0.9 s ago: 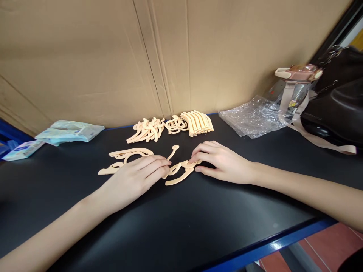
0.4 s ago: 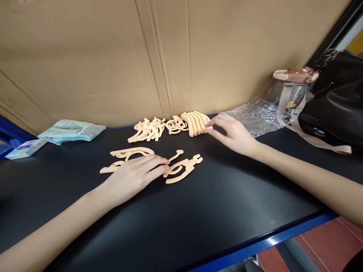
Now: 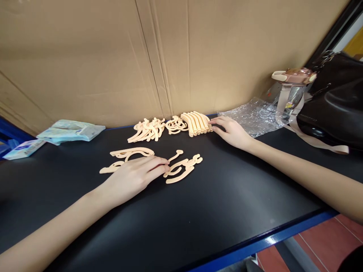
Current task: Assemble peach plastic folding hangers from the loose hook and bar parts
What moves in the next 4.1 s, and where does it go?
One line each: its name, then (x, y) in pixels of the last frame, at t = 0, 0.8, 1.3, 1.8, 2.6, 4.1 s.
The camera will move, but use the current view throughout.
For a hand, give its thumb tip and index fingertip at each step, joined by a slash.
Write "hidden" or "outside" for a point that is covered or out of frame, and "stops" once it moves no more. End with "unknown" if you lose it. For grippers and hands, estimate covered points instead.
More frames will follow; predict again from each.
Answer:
peach hanger hook assembly: (181, 168) (181, 169) (181, 169) (181, 169) (187, 175) (183, 174)
curved peach hanger bar: (206, 121) (205, 119) (206, 119) (206, 119) (178, 150) (181, 151)
left hand: (154, 167)/(167, 171) (153, 166)/(167, 171) (152, 167)/(167, 172) (165, 168)/(172, 167) (173, 182)/(182, 172) (152, 155)/(152, 151)
right hand: (213, 126)/(208, 124) (211, 128)/(206, 124) (212, 126)/(209, 126) (214, 124)/(214, 127) (200, 149)/(202, 151) (209, 129)/(212, 127)

